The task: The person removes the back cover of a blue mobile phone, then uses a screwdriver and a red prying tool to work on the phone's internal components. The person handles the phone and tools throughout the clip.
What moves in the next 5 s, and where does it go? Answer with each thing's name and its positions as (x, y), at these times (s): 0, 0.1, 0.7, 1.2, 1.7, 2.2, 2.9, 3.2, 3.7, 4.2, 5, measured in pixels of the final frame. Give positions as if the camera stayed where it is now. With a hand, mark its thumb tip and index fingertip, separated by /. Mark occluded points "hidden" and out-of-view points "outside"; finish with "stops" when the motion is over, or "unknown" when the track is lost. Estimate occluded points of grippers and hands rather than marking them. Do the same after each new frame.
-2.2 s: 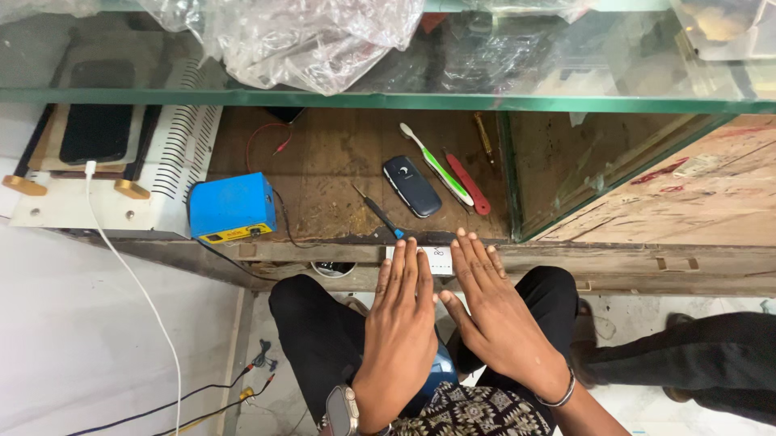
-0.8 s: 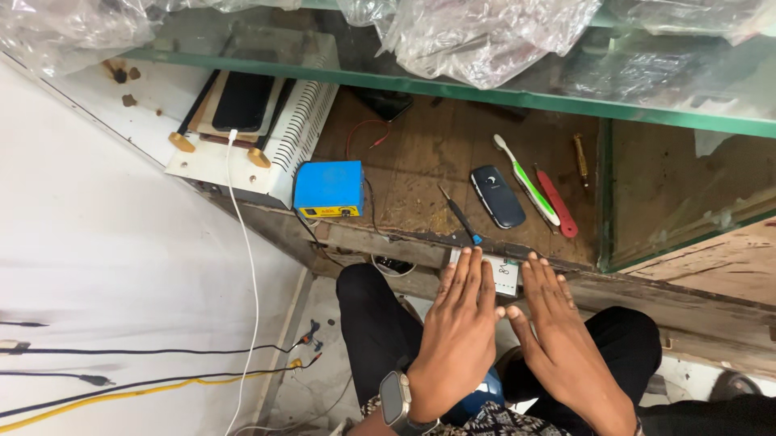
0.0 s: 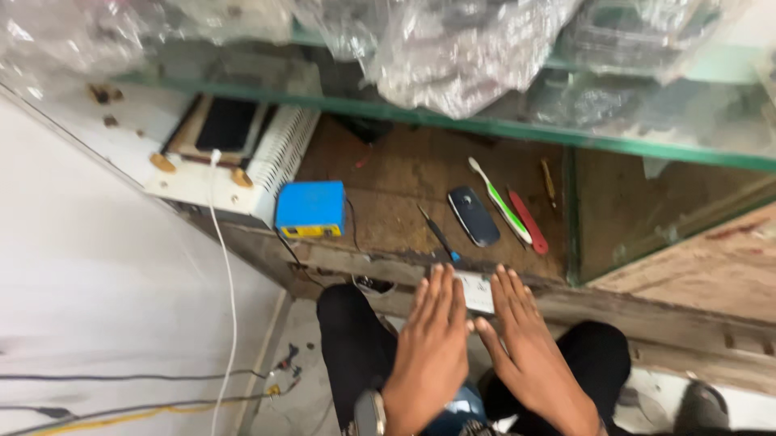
navy and white Nokia keypad phone: (473, 216) (473, 216) (473, 216) (473, 216) (473, 216) (473, 216) (473, 216) (475, 235) (486, 247) (475, 292) (467, 324)
left hand: (465, 326)/(452, 281) (465, 321)/(451, 276) (486, 328)/(460, 281) (459, 391)/(440, 347) (623, 384)/(599, 347) (648, 410)/(628, 380) outside (437, 359)/(452, 378) (456, 328)/(468, 331) (473, 305)/(470, 270) (462, 351)/(470, 296)
right hand: (483, 330)/(498, 280) (478, 321)/(493, 275) (507, 324)/(523, 272) (659, 364)/(698, 335) outside outside (485, 267)/(510, 243) (473, 255)/(488, 229) (489, 265)/(504, 241) (487, 329)/(498, 294) (489, 377)/(505, 340)

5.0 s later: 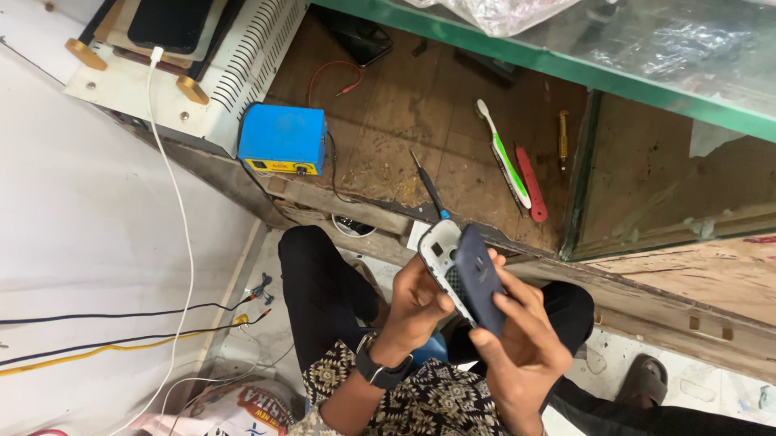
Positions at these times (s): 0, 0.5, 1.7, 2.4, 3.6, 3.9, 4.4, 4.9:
navy and white Nokia keypad phone: (458, 274) (470, 298) (463, 318) (477, 318) (440, 321) (443, 316) (434, 310) (406, 316)
left hand: (447, 303)/(463, 241) (463, 332)/(469, 254) (436, 340)/(461, 249) (454, 344)/(479, 276) (450, 288)/(454, 299) (410, 272)/(452, 284) (410, 261)/(441, 282) (374, 256)/(403, 300)
right hand: (471, 331)/(496, 294) (465, 340)/(486, 311) (517, 374)/(465, 364) (504, 360)/(482, 374) (443, 360)/(447, 355) (449, 352)/(461, 353) (445, 349)/(451, 350) (413, 362)/(439, 315)

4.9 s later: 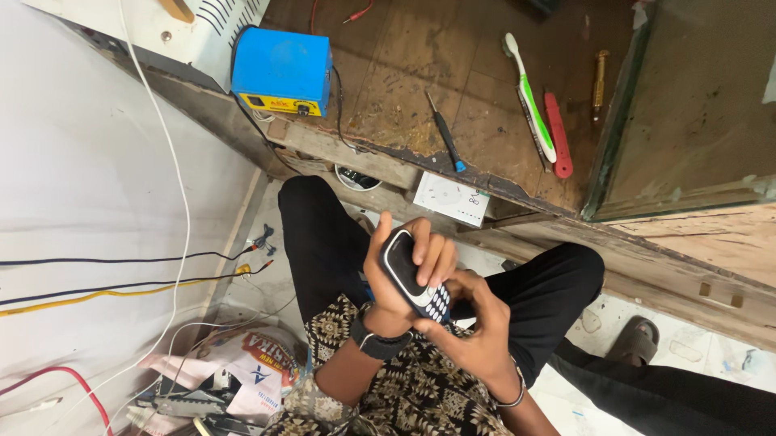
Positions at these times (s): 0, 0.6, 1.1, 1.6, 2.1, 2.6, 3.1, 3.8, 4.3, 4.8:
navy and white Nokia keypad phone: (415, 277) (449, 282) (452, 287) (430, 97) (395, 7) (357, 9) (355, 35) stops
slim blue-bodied mobile phone: outside outside outside outside hidden hidden hidden (356, 214) (347, 245) (352, 255)
dark grey phone back cover: outside outside outside outside hidden hidden hidden (356, 214) (347, 245) (352, 255)
left hand: (379, 210)/(410, 260) (366, 209)/(456, 192) (357, 212)/(452, 195) (313, 230)/(365, 204) (287, 223)/(319, 209) (309, 218)/(338, 216) (300, 227)/(328, 222) (327, 205)/(382, 189) (323, 221)/(365, 212) (331, 228)/(371, 219)
right hand: (416, 324)/(446, 276) (482, 295)/(478, 265) (478, 289)/(471, 271) (455, 127)/(463, 107) (403, 28)/(416, 14) (358, 63)/(371, 29) outside (394, 220)/(386, 207) (432, 173)/(437, 151) (462, 164)/(454, 146)

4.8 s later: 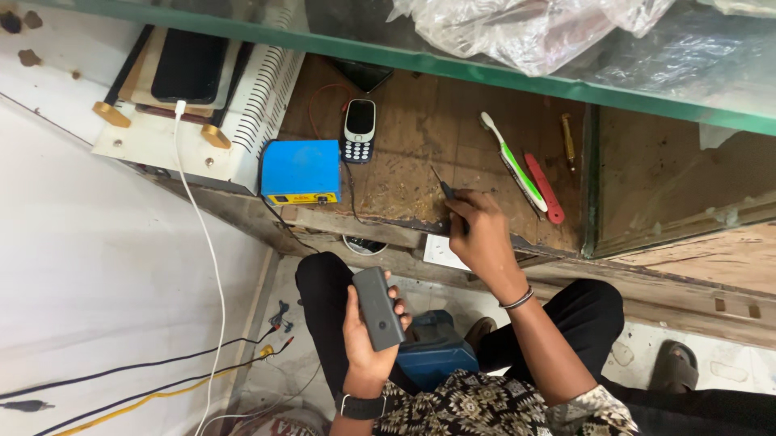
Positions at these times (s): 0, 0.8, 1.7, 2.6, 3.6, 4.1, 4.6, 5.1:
slim blue-bodied mobile phone: (378, 309) (407, 298) (425, 299) (439, 289) (431, 316) (441, 318) (461, 313) (425, 293)
dark grey phone back cover: (378, 309) (409, 298) (431, 300) (441, 287) (433, 316) (443, 318) (473, 312) (427, 292)
black screwdriver with blue cap: (452, 200) (525, 154) (509, 170) stops
left hand: (350, 289)/(385, 275) (385, 277)/(428, 253) (444, 314)/(421, 260) (442, 311)/(423, 270) (421, 294)/(446, 281) (430, 295)/(456, 282) (470, 342)/(453, 289) (428, 282)/(414, 242)
right hand: (458, 217)/(449, 203) (536, 171)/(528, 159) (456, 296)/(451, 259) (456, 294)/(449, 258) (444, 270)/(432, 273) (446, 239)/(458, 260) (459, 350)/(466, 286) (440, 341)/(437, 305)

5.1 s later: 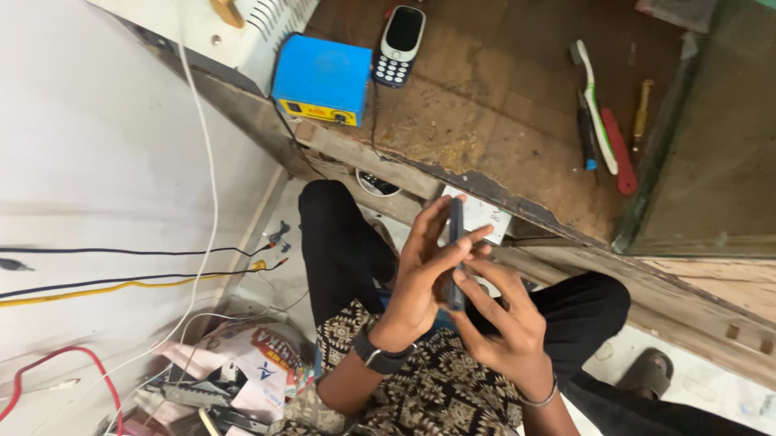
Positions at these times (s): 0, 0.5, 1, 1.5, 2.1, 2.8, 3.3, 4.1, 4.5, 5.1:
slim blue-bodied mobile phone: (455, 254) (456, 266) (459, 265) (458, 277) (444, 283) (443, 281) (443, 286) (456, 279) (458, 284) (453, 290)
dark grey phone back cover: (457, 254) (465, 266) (471, 266) (468, 277) (451, 284) (452, 280) (450, 284) (460, 280) (463, 284) (488, 286)
left hand: (459, 243)/(450, 196) (480, 277)/(449, 199) (506, 301)/(464, 206) (504, 315)/(457, 208) (481, 280)/(464, 235) (484, 283)/(457, 236) (477, 285)/(456, 235) (472, 318)/(462, 258) (476, 326)/(468, 270) (474, 332)/(473, 282)
right hand: (455, 307)/(461, 270) (476, 317)/(472, 271) (474, 329)/(472, 273) (478, 338)/(465, 291) (462, 335)/(460, 288) (458, 334)/(453, 308) (459, 332)/(458, 301) (482, 334)/(467, 266) (486, 345)/(468, 279) (505, 329)/(484, 269)

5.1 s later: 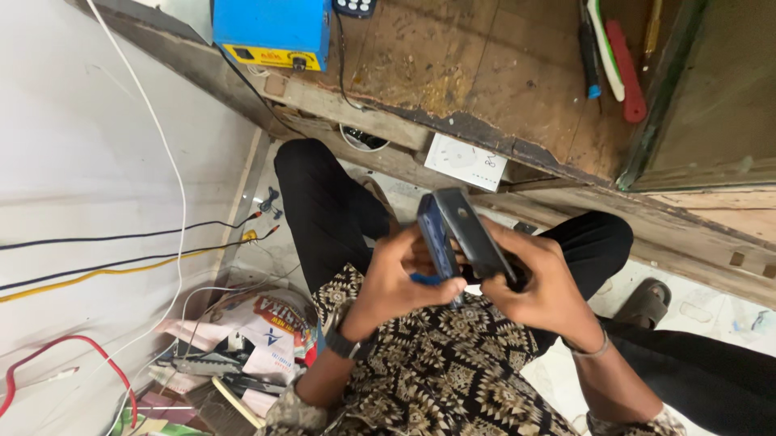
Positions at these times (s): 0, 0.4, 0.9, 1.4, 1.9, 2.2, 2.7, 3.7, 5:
slim blue-bodied mobile phone: (438, 243) (437, 230) (423, 219) (414, 198) (429, 204) (427, 210) (383, 204) (382, 209) (410, 226)
dark grey phone back cover: (475, 237) (491, 194) (505, 54) (492, 54) (492, 54) (492, 54) (492, 54) outside outside
black phone battery: hidden (438, 246) (416, 235) (410, 216) (425, 225) (438, 239) (514, 80) outside outside
left hand: (461, 286)/(459, 234) (443, 243)/(460, 214) (420, 212)/(445, 207) (399, 192)/(431, 195) (418, 197)/(443, 200) (412, 197)/(439, 202) (368, 179)/(396, 180) (364, 190)/(397, 185) (400, 204)/(429, 200)
right hand: (495, 280)/(471, 219) (507, 222)/(510, 179) (504, 77)/(536, 39) (440, 221)/(429, 197) (439, 241)/(440, 206) (444, 245)/(455, 235) (540, 110)/(542, 90) outside (534, 100)/(548, 78)

